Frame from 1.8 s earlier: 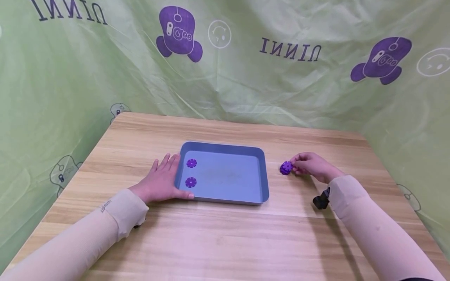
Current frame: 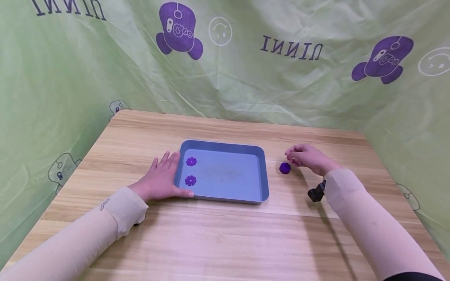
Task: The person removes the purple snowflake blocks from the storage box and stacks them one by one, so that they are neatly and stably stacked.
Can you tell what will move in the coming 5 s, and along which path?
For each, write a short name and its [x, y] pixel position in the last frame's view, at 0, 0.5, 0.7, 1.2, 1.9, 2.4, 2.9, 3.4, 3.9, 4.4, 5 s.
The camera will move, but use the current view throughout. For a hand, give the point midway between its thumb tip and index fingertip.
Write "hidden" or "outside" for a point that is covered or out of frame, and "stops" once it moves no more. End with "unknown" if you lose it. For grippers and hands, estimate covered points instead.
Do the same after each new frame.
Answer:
purple snowflake block: [191, 162] [191, 162] [191, 162] [191, 162] [191, 162] [191, 161] [193, 162] [196, 164] [209, 164] [218, 161] [240, 156]
right hand: [287, 155] [250, 148] [238, 147] [213, 151] [196, 160] [192, 163] [194, 165] [197, 162] [210, 162] [221, 160] [243, 154]

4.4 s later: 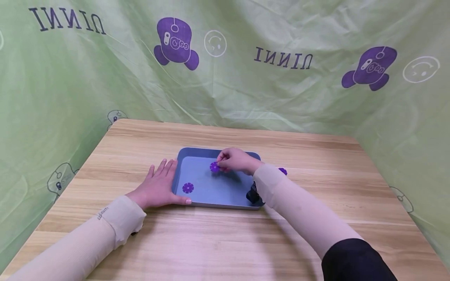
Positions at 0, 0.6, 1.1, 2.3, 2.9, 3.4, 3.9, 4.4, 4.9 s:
purple snowflake block: [215, 167] [237, 161] [250, 159] [274, 161] [283, 166] [284, 169] [283, 170] stops
right hand: [217, 166] [239, 160] [254, 158] [278, 159] [288, 164] [288, 167] [288, 169] [288, 169] [288, 164]

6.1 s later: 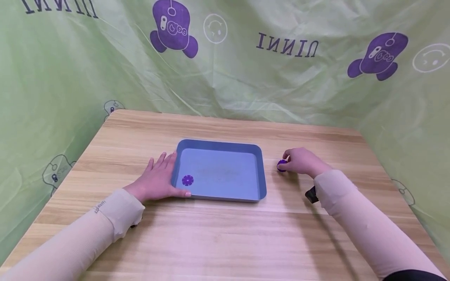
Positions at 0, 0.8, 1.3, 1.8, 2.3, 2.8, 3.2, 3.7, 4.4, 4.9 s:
right hand: [282, 165] [279, 168] [278, 168] [279, 168] [279, 168] [273, 151] [255, 147] [277, 157] [278, 168] [279, 168]

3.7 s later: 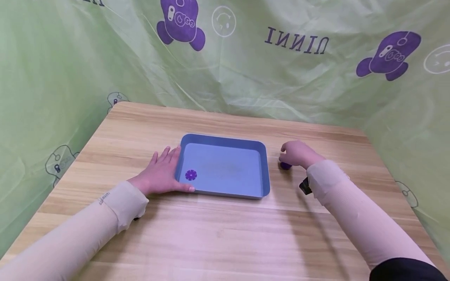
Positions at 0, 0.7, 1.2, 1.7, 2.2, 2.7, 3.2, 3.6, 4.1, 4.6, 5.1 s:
right hand: [282, 156] [283, 166] [284, 166] [284, 166] [278, 148] [246, 147] [216, 154] [200, 161] [194, 170] [193, 176] [195, 173]

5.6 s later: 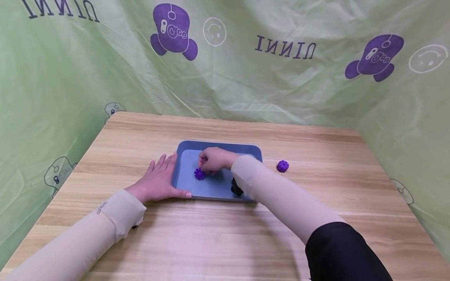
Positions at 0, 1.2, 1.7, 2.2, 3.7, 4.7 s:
purple snowflake block: [200, 174] [227, 159] [245, 153] [260, 150] [286, 162] [284, 164]
right hand: [201, 169] [230, 157] [248, 151] [264, 149] [290, 161] [290, 162]

